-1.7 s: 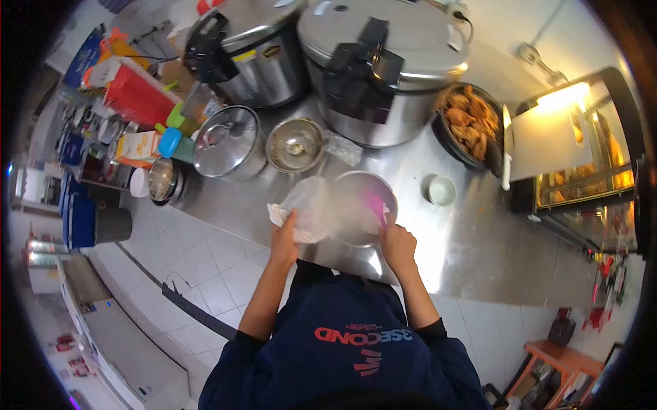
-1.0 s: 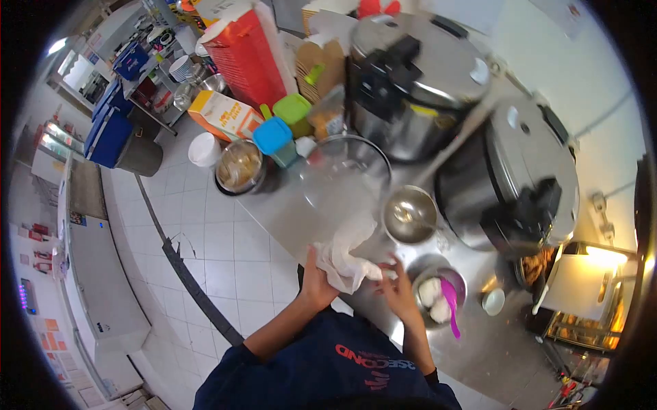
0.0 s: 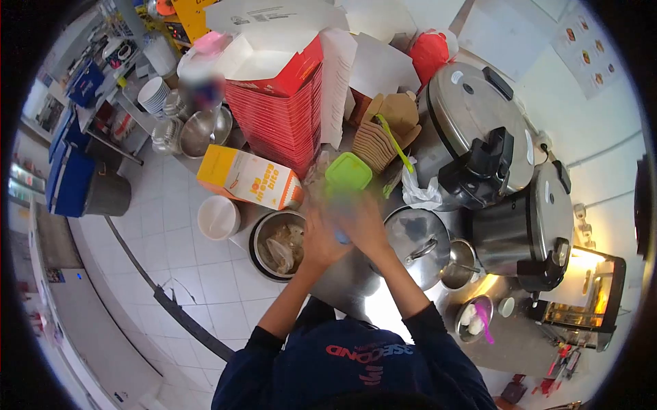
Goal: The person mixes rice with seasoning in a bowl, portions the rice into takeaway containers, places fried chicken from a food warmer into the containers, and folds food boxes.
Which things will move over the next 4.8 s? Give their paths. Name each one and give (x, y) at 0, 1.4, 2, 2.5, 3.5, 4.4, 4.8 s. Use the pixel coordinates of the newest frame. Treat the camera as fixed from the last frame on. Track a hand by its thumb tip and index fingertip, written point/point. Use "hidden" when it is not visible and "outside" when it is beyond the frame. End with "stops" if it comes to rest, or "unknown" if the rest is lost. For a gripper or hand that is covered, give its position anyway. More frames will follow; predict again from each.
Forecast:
translucent teal seasoning container: (344, 220) (457, 332) (470, 336) (494, 323) (504, 335) stops
blue square lid: (342, 223) (428, 330) hidden hidden (494, 380) stops
lime green measuring spoon: hidden hidden (505, 373) (527, 361) (531, 368) stops
left hand: (352, 239)/(323, 198) (439, 347)/(447, 321) (479, 350)/(495, 358) (499, 349)/(507, 336) (512, 352)/(518, 357) (515, 355)/(518, 356) (514, 357)/(511, 347)
right hand: (339, 212)/(350, 190) (479, 349)/(479, 346) (498, 383)/(506, 380) (511, 378)/(519, 375) (527, 370)/(534, 369) stops

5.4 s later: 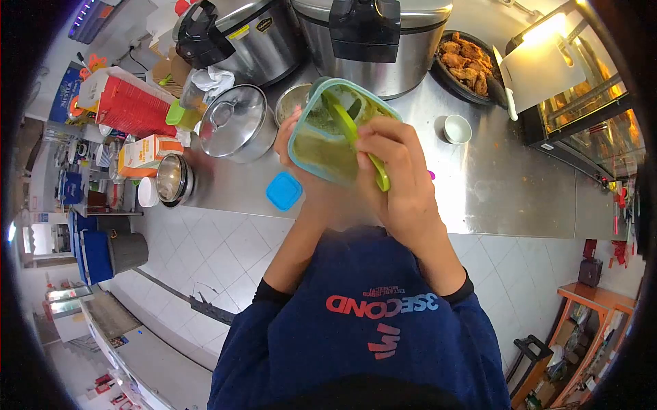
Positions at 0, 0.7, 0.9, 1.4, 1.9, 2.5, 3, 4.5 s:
translucent teal seasoning container: (340, 130) (338, 139) (339, 137) (337, 131) (350, 130) (351, 139) (355, 141) (349, 127)
lime green measuring spoon: (355, 138) (349, 154) (364, 147) (342, 148) (366, 128) (377, 144) (366, 151) (369, 140)
left hand: (352, 144)/(295, 127) (360, 153)/(297, 128) (359, 146)/(297, 124) (355, 146)/(292, 117) (365, 140)/(306, 117) (363, 145)/(303, 131) (355, 154)/(304, 133) (365, 147)/(308, 113)
right hand: (357, 160)/(366, 143) (359, 185)/(351, 163) (364, 166)/(367, 145) (360, 180)/(352, 163) (360, 142)/(384, 133) (358, 151)/(386, 166) (350, 173)/(369, 179) (387, 169)/(374, 152)

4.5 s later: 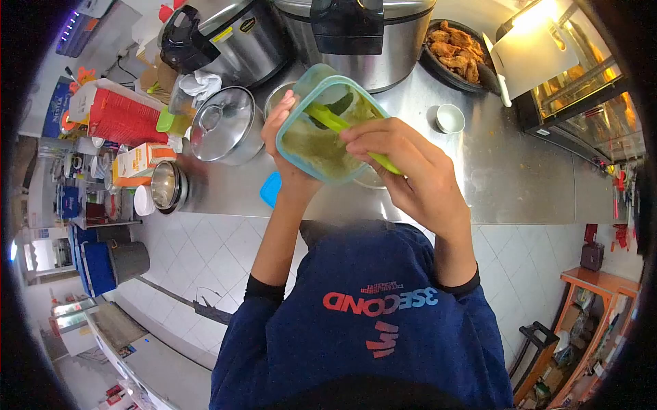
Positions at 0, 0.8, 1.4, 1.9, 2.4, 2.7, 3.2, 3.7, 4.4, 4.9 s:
pink rice paddle: (387, 138) (387, 138) (387, 138) (387, 138) (387, 138) (387, 138) (389, 139) (354, 125) (355, 140) (353, 138)
translucent teal seasoning container: (328, 124) (335, 135) (334, 172) (307, 161) (301, 154) stops
lime green measuring spoon: (351, 135) (358, 148) (370, 174) (418, 153) (415, 157) (426, 169) (434, 194) (429, 162) (424, 165) (423, 164)
left hand: (352, 142)/(288, 112) (345, 152)/(303, 117) (330, 202)/(314, 148) (324, 184)/(286, 159) (327, 176)/(285, 159) (341, 185)/(335, 177) (416, 167)/(422, 162) (361, 116)/(361, 106) (360, 132)/(362, 122) (361, 135)/(362, 125)
right hand: (372, 164)/(357, 148) (369, 159)/(371, 147) (400, 159)/(396, 156) (454, 158)/(449, 155) (438, 167)/(437, 161) (453, 179)/(450, 176) (452, 202)/(449, 199) (441, 179)/(442, 172) (438, 185)/(440, 177) (437, 185)/(439, 178)

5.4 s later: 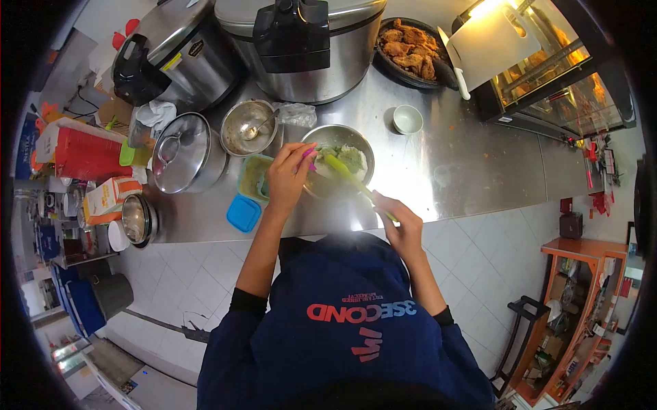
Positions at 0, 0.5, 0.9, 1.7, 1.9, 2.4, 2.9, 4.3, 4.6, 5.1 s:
pink rice paddle: (310, 160) (311, 168) (312, 176) (315, 186) (315, 186) (316, 182) (315, 177) (343, 185) (349, 158) (348, 182)
steel mixing bowl with rice: (337, 162) (337, 162) (337, 162) (337, 162) (337, 162) (337, 162) (337, 162) (338, 165) (338, 167) (344, 175)
translucent teal seasoning container: (257, 177) (257, 177) (257, 177) (245, 181) (241, 178) (153, 222) (138, 184) (148, 186) stops
lime green measuring spoon: (358, 186) (381, 190) (375, 193) (262, 171) (253, 173) (149, 217) (131, 180) stops
left hand: (313, 155)/(314, 144) (314, 170)/(318, 157) (318, 206)/(329, 193) (278, 203)/(230, 198) (279, 188)/(227, 176) (175, 218)/(146, 237) (158, 192)/(139, 209) (310, 186)/(297, 170) stops
right hand: (379, 211)/(378, 201) (397, 222)/(397, 212) (398, 225)/(396, 215) (289, 161)/(294, 144) (337, 190)/(348, 175) (338, 204)/(345, 195) (342, 184)/(347, 188) (343, 184)/(346, 181) (360, 167)/(362, 159) (355, 190)/(355, 180)

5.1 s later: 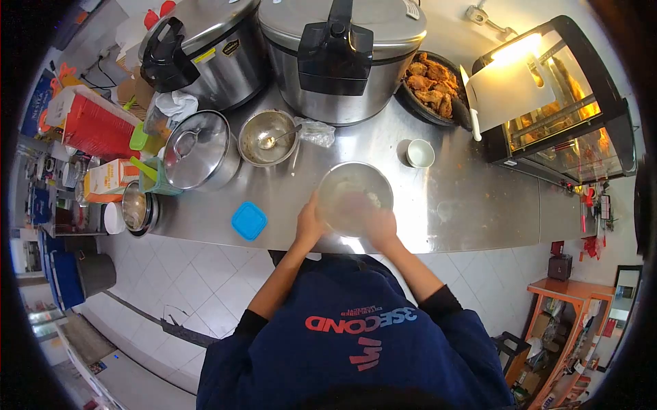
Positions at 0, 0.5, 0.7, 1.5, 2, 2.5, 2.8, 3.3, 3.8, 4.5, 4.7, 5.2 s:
pink rice paddle: (359, 207) (368, 200) (365, 213) (363, 195) (360, 192) (375, 196) (359, 190) (355, 208) (350, 201) (359, 224) (353, 218) (353, 216)
steel mixing bowl with rice: (355, 199) (354, 197) (356, 197) (357, 198) (361, 201) (354, 196) (351, 197) (351, 194) (347, 211) (347, 199) stops
right hand: (365, 216)/(365, 206) (379, 210)/(379, 206) (370, 223)/(372, 213) (375, 210)/(375, 209) (371, 199)/(373, 202) (384, 206)/(384, 200) (370, 196)/(375, 193) (364, 221)/(363, 207) (365, 212)/(363, 204) (371, 226)/(368, 214) (363, 221)/(360, 207) (367, 218)/(364, 211)

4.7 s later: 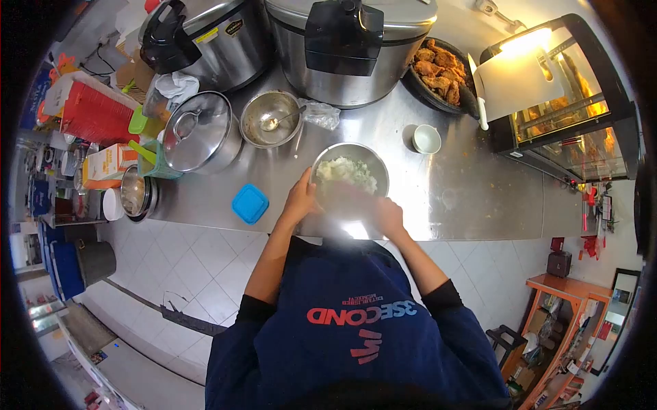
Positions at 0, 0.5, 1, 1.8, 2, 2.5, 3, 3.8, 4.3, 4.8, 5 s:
pink rice paddle: (358, 202) (359, 200) (358, 192) (381, 192) (360, 208) (365, 184) (381, 165) (368, 198) (364, 192) (363, 192) (366, 210)
left hand: (314, 185)/(310, 167) (314, 185)/(310, 167) (315, 191)/(308, 175) (323, 200)/(309, 181) (330, 206)/(312, 185) (332, 203)/(316, 180) (333, 209)/(315, 186) (335, 205)/(317, 182) (333, 202)/(315, 179) (321, 197)/(315, 172) (320, 195)/(316, 172)
right hand: (368, 205)/(365, 191) (373, 202)/(369, 195) (371, 203)/(374, 201) (387, 203)/(389, 198) (365, 211)/(366, 208) (379, 198)/(380, 185) (393, 175)/(396, 177) (381, 210)/(381, 192) (379, 200)/(377, 191) (376, 208)/(371, 193) (375, 228)/(371, 209)

